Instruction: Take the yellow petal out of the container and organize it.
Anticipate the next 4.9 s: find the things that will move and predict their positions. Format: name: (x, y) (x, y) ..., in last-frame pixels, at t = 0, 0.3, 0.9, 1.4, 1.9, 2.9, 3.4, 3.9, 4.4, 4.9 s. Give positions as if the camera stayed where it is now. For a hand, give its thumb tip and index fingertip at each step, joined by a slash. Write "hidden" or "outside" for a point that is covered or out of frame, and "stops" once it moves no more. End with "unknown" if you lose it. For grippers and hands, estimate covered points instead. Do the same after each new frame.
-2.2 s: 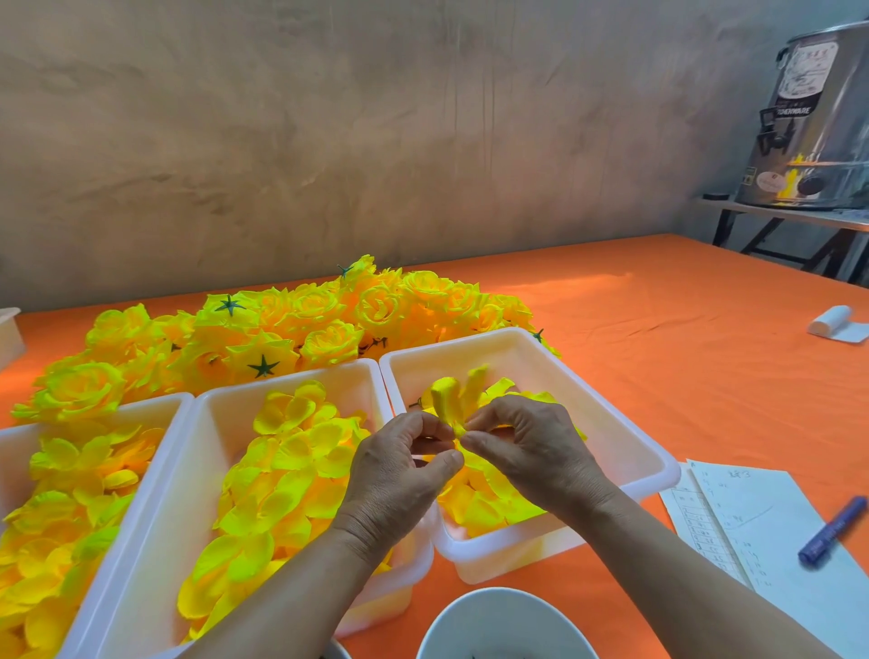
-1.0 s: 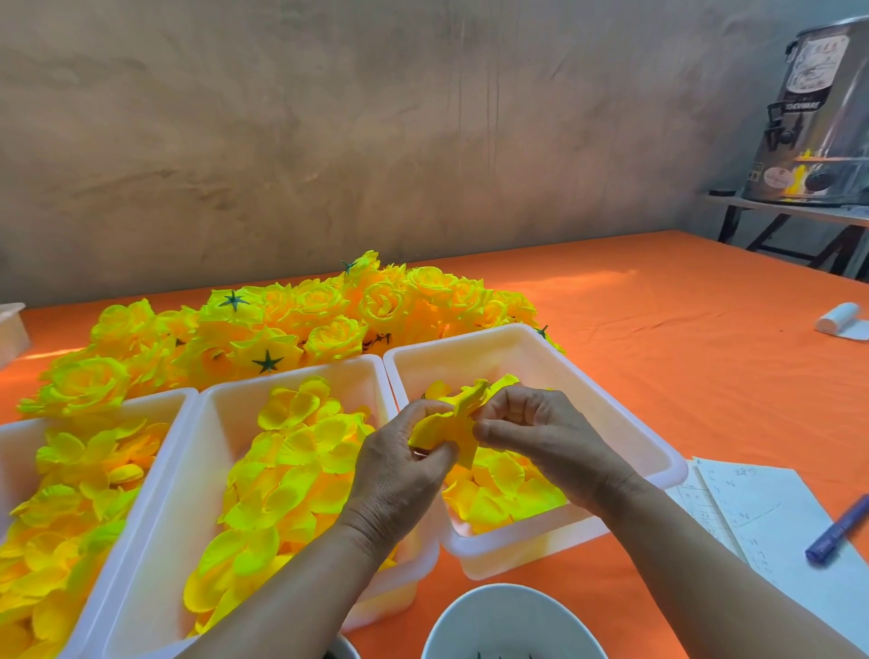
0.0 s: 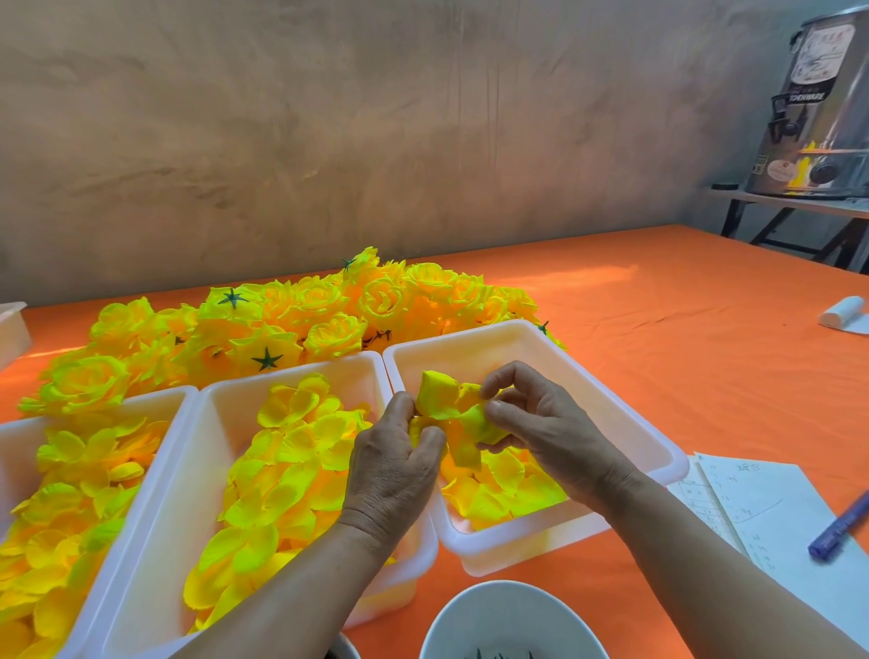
stack of yellow fabric petals: (448, 413) (449, 411) (429, 408) (448, 408) (447, 398) (459, 401) (440, 395) (446, 401) (430, 411) (424, 398)
yellow fabric petal: hidden hidden hidden hidden hidden hidden hidden hidden (488, 387) (513, 351)
left hand: (433, 419)/(434, 416) (458, 412)/(437, 435) (416, 390)/(419, 410) (428, 397)/(451, 424) (430, 406)/(461, 423) (429, 436)/(455, 423) (437, 447)/(442, 408) (481, 432)/(447, 414) (405, 413)/(420, 415) (408, 404)/(415, 414)
right hand: (484, 408)/(480, 403) (448, 445)/(467, 429) (542, 373)/(555, 384) (430, 459)/(453, 433) (461, 430)/(465, 428) (438, 432)/(458, 430) (462, 423)/(461, 424) (464, 426)/(457, 429) (533, 376)/(522, 393) (542, 361)/(538, 357)

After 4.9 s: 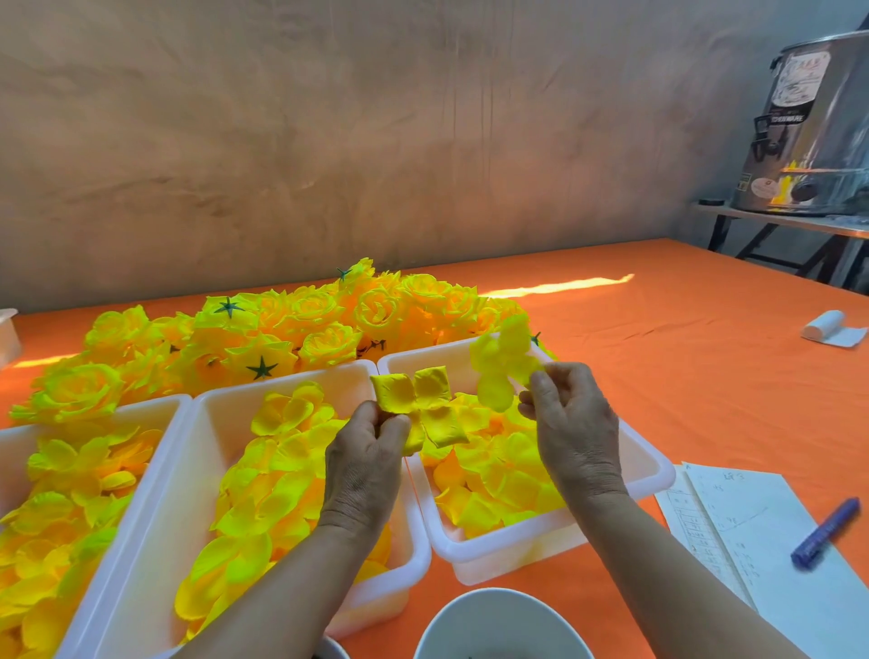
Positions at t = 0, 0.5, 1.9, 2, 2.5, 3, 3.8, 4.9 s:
stack of yellow fabric petals: (418, 408) (434, 416) (456, 425) (453, 425) (450, 430) (451, 434) (362, 409) (424, 418)
left hand: (402, 413)/(409, 423) (425, 432)/(452, 426) (457, 442)/(467, 413) (458, 440)/(464, 416) (451, 427)/(454, 424) (466, 435)/(459, 429) (336, 405)/(327, 414) (422, 413)/(417, 414)
right hand: (533, 371)/(530, 368) (425, 465)/(439, 427) (461, 415)/(464, 444) (459, 420)/(468, 450) (462, 417)/(457, 448) (463, 430)/(466, 443) (560, 378)/(540, 376) (438, 452)/(435, 439)

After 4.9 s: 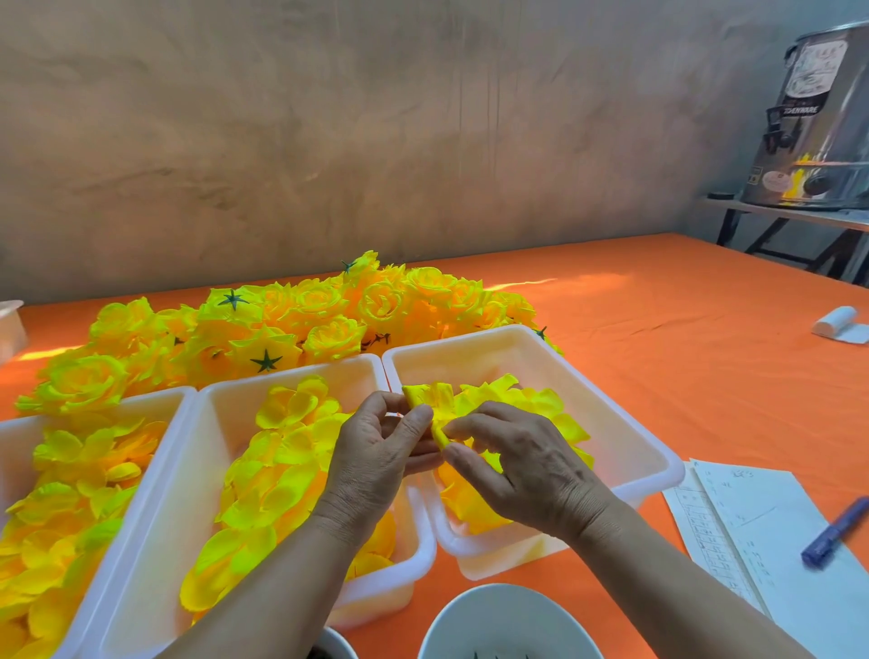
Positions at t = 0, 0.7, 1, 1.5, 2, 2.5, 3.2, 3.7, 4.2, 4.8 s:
stack of yellow fabric petals: (429, 412) (444, 411) (449, 410) (379, 396) (443, 403) (454, 398) (449, 398) (460, 406) (453, 406) (434, 412)
left hand: (427, 407)/(422, 408) (431, 415)/(428, 413) (457, 444)/(438, 423) (366, 402)/(360, 397) (437, 422)/(432, 409) (439, 438)/(446, 408) (441, 442)/(447, 400) (451, 450)/(464, 414) (461, 437)/(452, 424) (458, 434)/(446, 420)
right hand: (444, 446)/(441, 433) (457, 432)/(454, 444) (463, 424)/(464, 437) (590, 360)/(572, 371) (435, 442)/(447, 427) (442, 448)/(446, 427) (458, 427)/(456, 430) (458, 435)/(472, 437) (453, 447)/(474, 446) (452, 458)/(472, 456)

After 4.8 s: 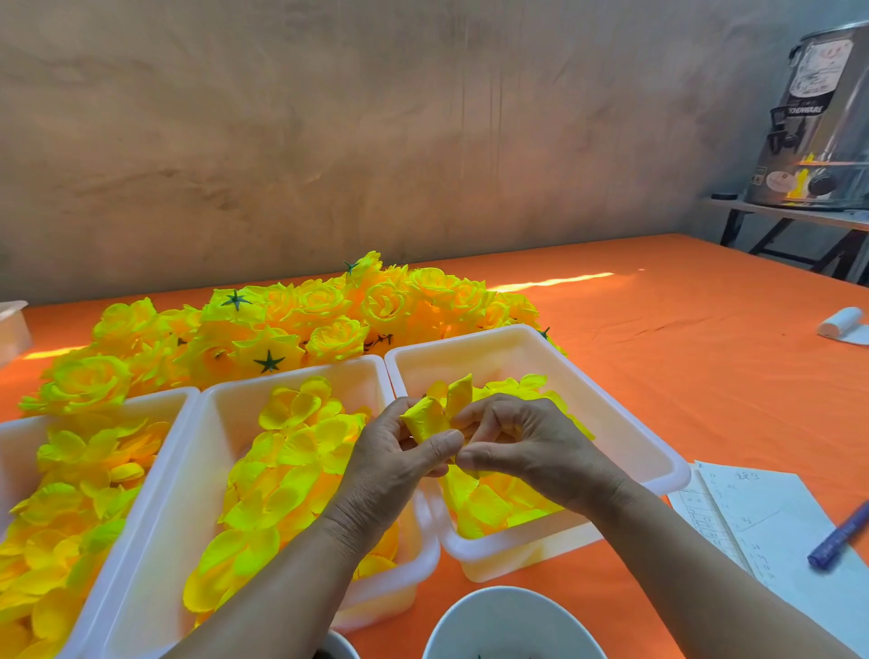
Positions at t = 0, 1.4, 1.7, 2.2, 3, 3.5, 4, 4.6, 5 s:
stack of yellow fabric petals: (437, 413) (440, 413) (440, 411) (448, 410) (444, 420) (427, 418) (444, 413) (460, 412) (460, 415)
left hand: (461, 435)/(449, 422) (437, 416)/(429, 395) (428, 412)/(425, 392) (431, 408)/(431, 383) (444, 431)/(447, 403) (412, 423)/(409, 401) (434, 412)/(442, 400) (452, 445)/(465, 403) (451, 441)/(463, 404)
right hand: (456, 460)/(476, 458) (448, 439)/(458, 397) (429, 472)/(444, 443) (440, 458)/(449, 449) (467, 417)/(473, 427) (596, 354)/(580, 368) (431, 459)/(450, 426) (458, 435)/(465, 434) (454, 448)/(484, 442)

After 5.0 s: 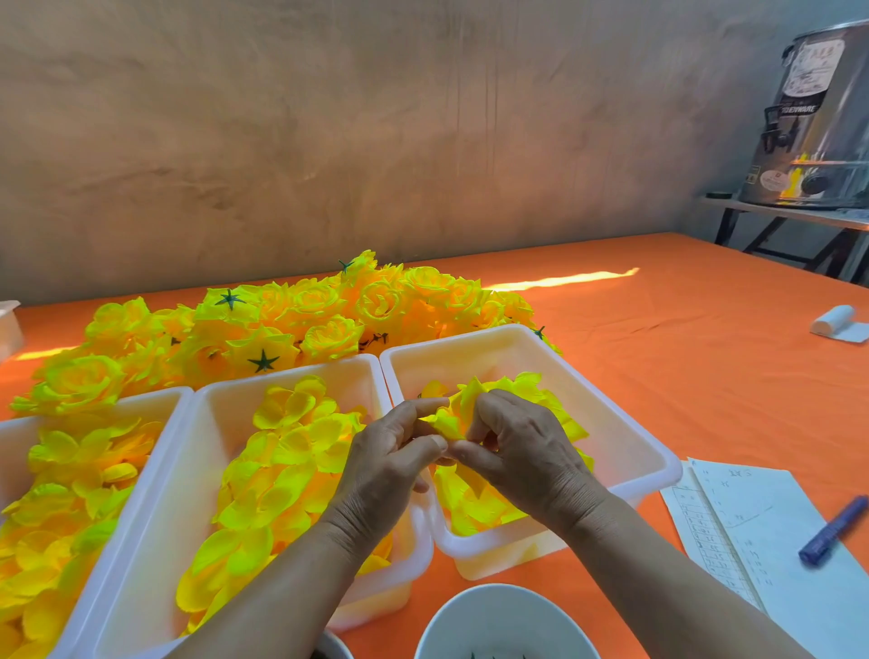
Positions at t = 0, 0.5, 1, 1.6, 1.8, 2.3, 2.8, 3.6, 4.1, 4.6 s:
stack of yellow fabric petals: (454, 413) (439, 424) (433, 417) (436, 408) (435, 410) (450, 411) (446, 403) (452, 402) (427, 385) (410, 383)
yellow fabric petal: hidden (473, 404) (510, 396) hidden hidden hidden hidden hidden hidden hidden
yellow fabric petal: hidden hidden hidden hidden hidden hidden hidden hidden (484, 383) (504, 382)
left hand: (444, 440)/(457, 402) (430, 432)/(422, 419) (399, 421)/(399, 412) (420, 410)/(431, 400) (432, 421)/(424, 396) (443, 433)/(452, 435) (449, 429)/(451, 404) (453, 443)/(445, 432) (399, 396)/(392, 414) (395, 398)/(388, 412)
right hand: (448, 446)/(478, 440) (463, 407)/(494, 427) (481, 391)/(521, 375) (443, 431)/(440, 422) (460, 421)/(456, 414) (452, 419)/(479, 429) (449, 424)/(451, 410) (450, 428)/(451, 446) (520, 400)/(509, 418) (513, 382)/(521, 420)

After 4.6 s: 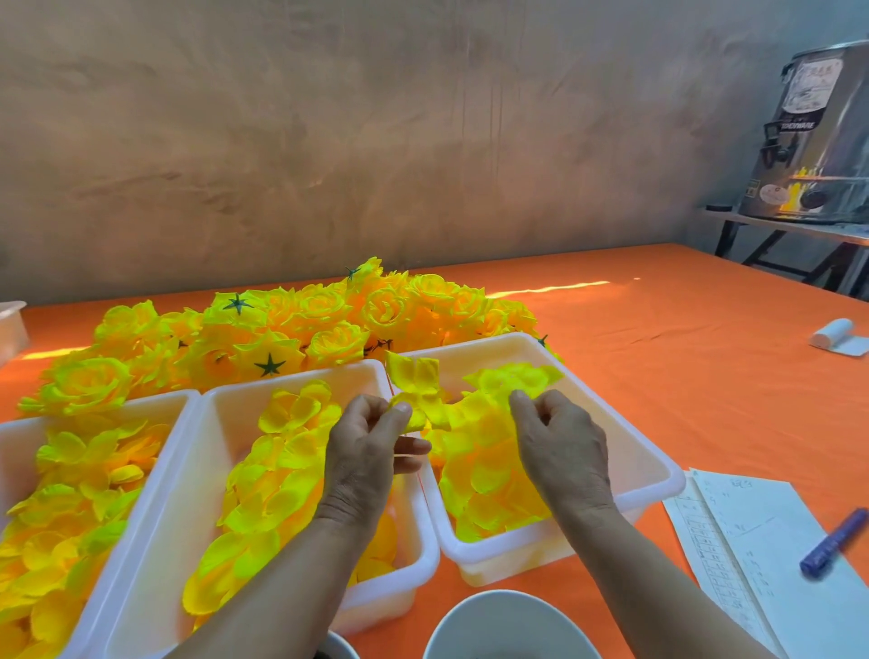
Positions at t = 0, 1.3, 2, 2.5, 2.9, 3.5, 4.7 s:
stack of yellow fabric petals: (417, 390) (457, 407) (389, 395) (448, 400) (462, 402) (448, 407) (455, 400)
left hand: (402, 404)/(395, 418) (451, 442)/(455, 431) (373, 406)/(380, 410) (437, 426)/(440, 437) (436, 430)/(451, 434) (455, 446)/(455, 439) (446, 421)/(443, 436)
right hand: (519, 390)/(526, 428) (464, 430)/(452, 436) (570, 382)/(556, 397) (433, 450)/(444, 437) (456, 437)/(459, 446) (466, 429)/(463, 449) (438, 438)/(452, 439)

